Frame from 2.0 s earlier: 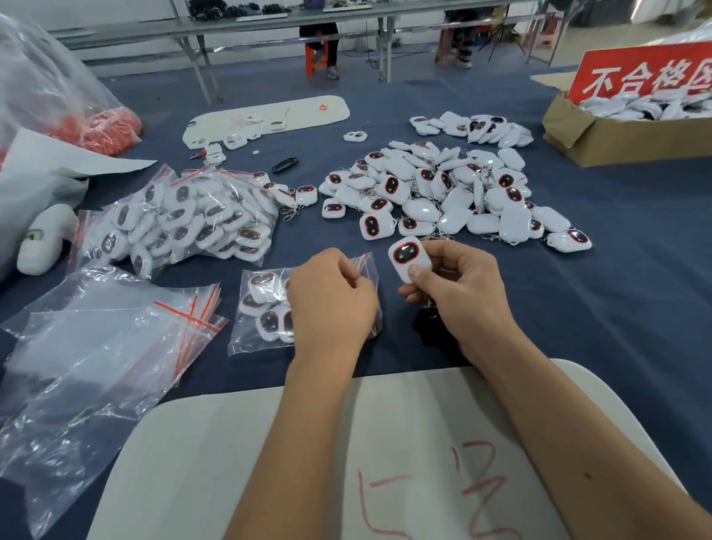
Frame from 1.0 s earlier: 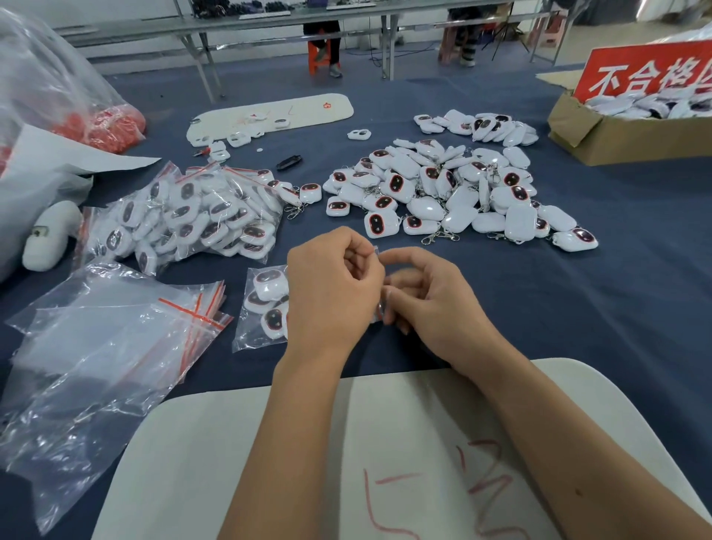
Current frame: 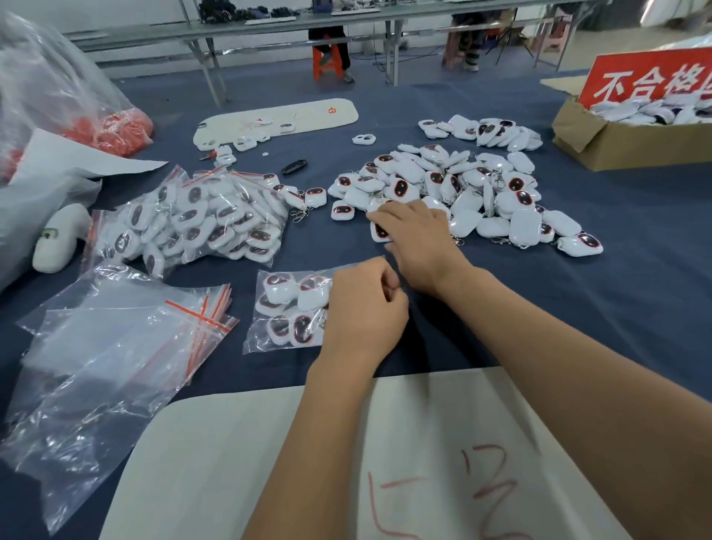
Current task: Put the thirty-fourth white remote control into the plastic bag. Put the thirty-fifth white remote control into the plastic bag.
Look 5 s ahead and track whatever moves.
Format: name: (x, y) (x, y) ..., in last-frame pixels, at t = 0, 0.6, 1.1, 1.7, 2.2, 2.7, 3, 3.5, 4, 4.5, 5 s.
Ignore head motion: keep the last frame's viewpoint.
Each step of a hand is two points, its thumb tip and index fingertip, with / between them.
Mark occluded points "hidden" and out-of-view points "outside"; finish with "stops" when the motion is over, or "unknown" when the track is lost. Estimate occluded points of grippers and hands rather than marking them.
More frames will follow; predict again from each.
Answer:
small clear zip bag of remotes: (314, 308) (308, 309) (308, 309) (308, 309) (308, 309) (307, 308) (306, 307) (302, 309) (299, 310) (308, 308) (308, 305)
white remote with dark red buttons: (385, 229) (412, 271) (409, 273) (413, 279) (415, 283) (420, 270) (416, 274) (378, 275) hidden hidden hidden
white remote with dark red buttons: (426, 230) (426, 230) (426, 230) (426, 230) (426, 230) (426, 230) (426, 230) (426, 230) (426, 230) (417, 253) (430, 295)
left hand: (388, 292)/(396, 293) (383, 262)/(395, 265) (399, 264)/(402, 265) (402, 270)/(409, 267) (407, 274)/(413, 267) (376, 259)/(370, 267) (357, 285)/(355, 279) (355, 269)/(361, 264) (342, 253)/(348, 250) (377, 277)/(380, 275) (424, 276)/(420, 280)
right hand: (396, 244)/(371, 212) (403, 295)/(408, 247) (397, 295)/(406, 250) (425, 266)/(411, 256) (426, 270)/(414, 263) (418, 280)/(419, 252) (416, 282)/(416, 255) (374, 274)/(381, 268) (378, 286)/(341, 285) (417, 258)/(403, 230) (421, 250)/(412, 265)

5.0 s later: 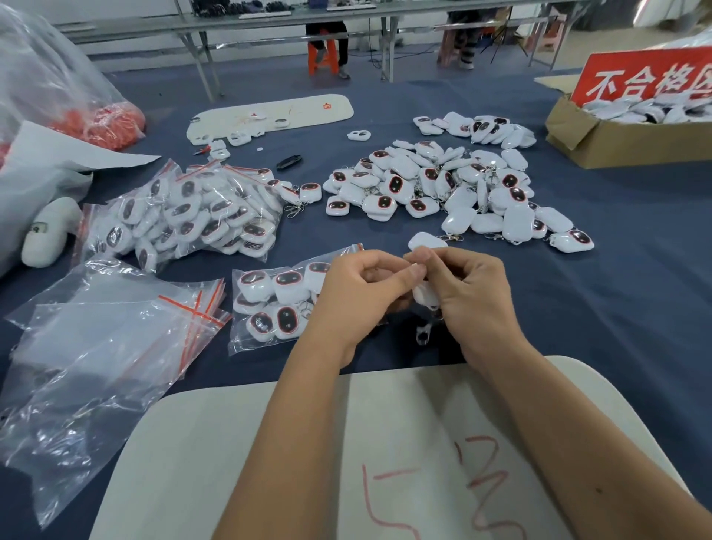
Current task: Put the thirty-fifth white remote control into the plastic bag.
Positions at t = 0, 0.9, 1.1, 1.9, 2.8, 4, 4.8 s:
white remote with dark red buttons: (424, 289) (397, 277) (397, 276) (402, 266) (390, 240) hidden hidden
white remote with dark red buttons: (427, 243) (427, 243) (427, 243) (427, 243) hidden (408, 263) (396, 271)
left hand: (418, 271)/(414, 275) (387, 266)/(391, 268) (387, 266)/(390, 268) (391, 257)/(394, 253) (342, 269)/(340, 258) (380, 248)/(387, 253) (389, 262)/(397, 254)
right hand: (415, 245)/(406, 260) (412, 267)/(404, 262) (412, 267)/(404, 262) (405, 271)/(402, 261) (386, 246)/(391, 245) (415, 254)/(402, 263) (409, 264)/(400, 272)

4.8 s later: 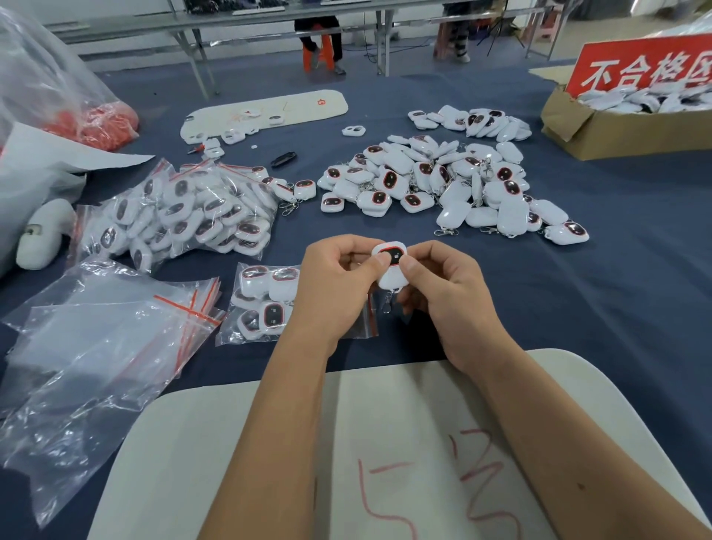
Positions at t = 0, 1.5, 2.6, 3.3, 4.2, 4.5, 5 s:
small clear zip bag of remotes: (297, 303) (293, 299) (377, 319) (380, 321) (383, 326) (384, 328) (385, 318)
white remote with dark red buttons: (390, 266) (372, 262) hidden hidden hidden hidden hidden
left hand: (383, 257)/(391, 249) (350, 249)/(333, 251) (361, 238)/(364, 264) (338, 265)/(335, 233) (364, 270)/(365, 267) (366, 273)/(362, 255) (349, 256)/(328, 240)
right hand: (403, 259)/(395, 267) (373, 271)/(376, 266) (385, 265)/(377, 256) (402, 250)/(399, 256) (392, 266)/(391, 270) (391, 262)/(390, 266) (404, 248)/(398, 259)

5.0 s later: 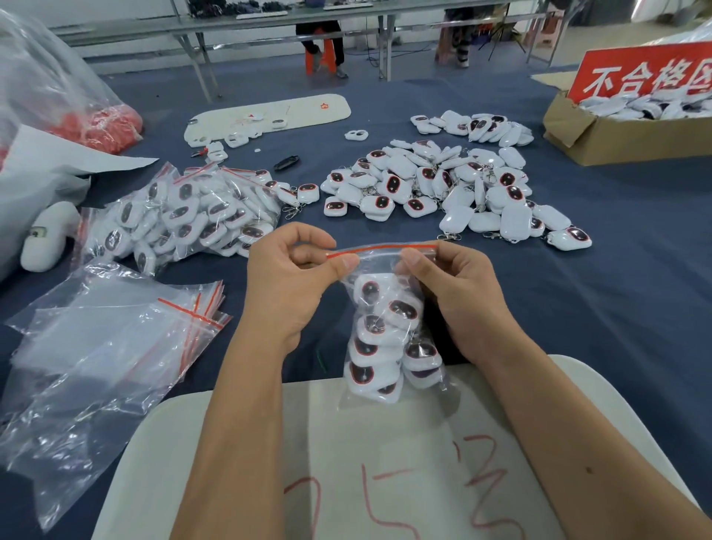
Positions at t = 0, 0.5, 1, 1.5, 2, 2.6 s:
small clear zip bag of remotes: (388, 323) (388, 328) (388, 333) (389, 331) (400, 282) (212, 195)
left hand: (352, 261)/(332, 245) (364, 268)/(356, 242) (379, 271)/(371, 252) (384, 270)/(382, 256) (405, 277)/(378, 273) (188, 166)/(157, 157)
right hand: (407, 253)/(401, 264) (396, 265)/(396, 268) (392, 272)/(390, 272) (401, 257)/(395, 272) (439, 218)/(420, 230) (229, 198)/(232, 175)

